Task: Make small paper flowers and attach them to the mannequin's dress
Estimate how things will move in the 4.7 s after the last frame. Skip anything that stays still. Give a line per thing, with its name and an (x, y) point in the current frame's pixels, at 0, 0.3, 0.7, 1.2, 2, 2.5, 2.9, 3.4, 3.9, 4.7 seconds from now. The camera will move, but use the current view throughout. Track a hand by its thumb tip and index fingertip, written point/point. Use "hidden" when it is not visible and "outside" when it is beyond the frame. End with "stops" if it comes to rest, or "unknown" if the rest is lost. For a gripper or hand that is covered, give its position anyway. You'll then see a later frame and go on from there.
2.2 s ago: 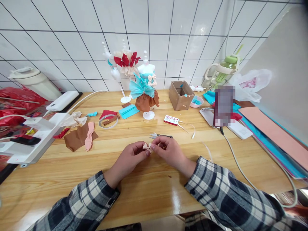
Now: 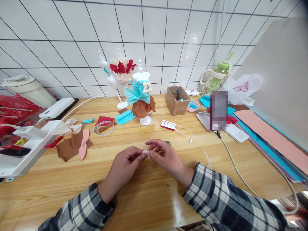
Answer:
small cream paper bow: (146, 153) (146, 152) (145, 154) (146, 149) (146, 151) (149, 144) (152, 140) (154, 99) (150, 101) (150, 102)
left hand: (147, 154)/(147, 157) (146, 155)/(147, 157) (147, 157)/(148, 160) (143, 151)/(144, 144) (149, 155)/(145, 159) (140, 147)/(140, 145) (146, 119)/(138, 113) (145, 120)/(142, 119) (146, 120)/(144, 120) (147, 123)/(146, 122)
right hand: (149, 153)/(146, 148) (148, 152)/(150, 154) (147, 154)/(148, 156) (150, 148)/(150, 148) (150, 149)/(149, 146) (152, 145)/(153, 143) (153, 140)/(155, 140) (159, 100)/(161, 100) (153, 102)/(154, 102) (153, 103)/(154, 103)

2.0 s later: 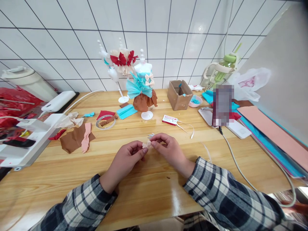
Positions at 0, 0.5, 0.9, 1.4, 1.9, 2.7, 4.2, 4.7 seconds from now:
small cream paper bow: (147, 145) (150, 138) (153, 135) (156, 93) (151, 95) (151, 95) (152, 96) (154, 96)
mini mannequin in blue and brown dress: (144, 92) (144, 92) (143, 94) (141, 97) (143, 96) (147, 98) (148, 99) (149, 98)
left hand: (149, 149)/(146, 152) (141, 141)/(141, 139) (147, 114)/(139, 108) (146, 114)/(143, 114) (147, 115)/(144, 115) (148, 118)/(146, 117) stops
right hand: (151, 143)/(149, 141) (153, 140)/(154, 138) (154, 134)/(155, 134) (161, 94)/(163, 94) (154, 95)/(155, 96) (154, 97)/(155, 97) (156, 100)/(152, 98) (160, 101)/(152, 90)

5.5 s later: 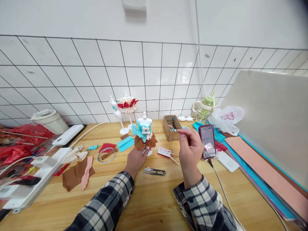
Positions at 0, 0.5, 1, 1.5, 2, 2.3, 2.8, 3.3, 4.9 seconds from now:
small cream paper bow: (149, 136) (150, 138) (149, 138) (149, 137) (151, 137) (151, 137) (142, 142) (145, 141) hidden
mini mannequin in blue and brown dress: (145, 136) (146, 137) (145, 137) (146, 137) (148, 137) (148, 137) (138, 141) (141, 140) hidden
round pink dish: (187, 133) (187, 133) (187, 133) (185, 132) (180, 143) (176, 151) (157, 139) (164, 140) (160, 140)
small blue paper pieces: (187, 132) (187, 132) (187, 132) (185, 131) (180, 141) (176, 149) (158, 137) (164, 139) (160, 139)
left hand: (147, 150)/(146, 147) (146, 150)/(146, 147) (145, 151)/(145, 148) (145, 151)/(146, 148) (145, 151)/(147, 144) (144, 151)/(145, 146) (137, 153)/(138, 147) (139, 153)/(139, 147) unknown
right hand: (184, 134)/(178, 133) (164, 140)/(163, 133) (162, 183)/(156, 180) (187, 138)/(187, 131) unknown

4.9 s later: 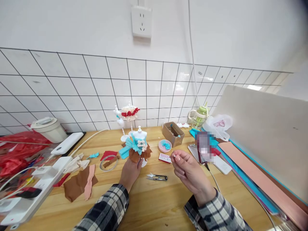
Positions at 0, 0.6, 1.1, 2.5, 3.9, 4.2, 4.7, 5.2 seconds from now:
right hand: (175, 157)/(173, 158) (159, 154)/(160, 154) (153, 146)/(150, 142) (149, 146)/(146, 141) (163, 146)/(163, 147) (162, 145)/(163, 145) (163, 141)/(162, 142) (162, 148)/(162, 149)

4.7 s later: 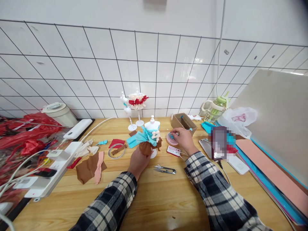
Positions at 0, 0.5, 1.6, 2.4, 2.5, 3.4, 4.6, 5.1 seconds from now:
right hand: (173, 133)/(171, 133) (174, 141)/(173, 142) (165, 146)/(165, 146) (158, 141)/(156, 140) (159, 142)/(156, 140) (156, 140)/(155, 139) (175, 140)/(173, 139) (173, 141)/(171, 142)

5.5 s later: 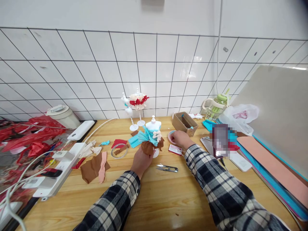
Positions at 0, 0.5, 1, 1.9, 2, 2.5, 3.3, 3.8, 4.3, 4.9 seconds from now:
small blue paper pieces: (175, 134) (175, 134) (175, 134) (175, 134) (175, 134) (175, 134) (177, 133) (178, 131) (164, 133) (164, 133)
right hand: (175, 139)/(174, 141) (176, 139)/(177, 140) (175, 140)/(173, 140) (178, 137)/(175, 137) (178, 137)/(175, 137) (177, 138)/(177, 139) (180, 135)/(180, 135) (180, 133)/(178, 131) (176, 132)/(175, 133) (175, 139)/(176, 140)

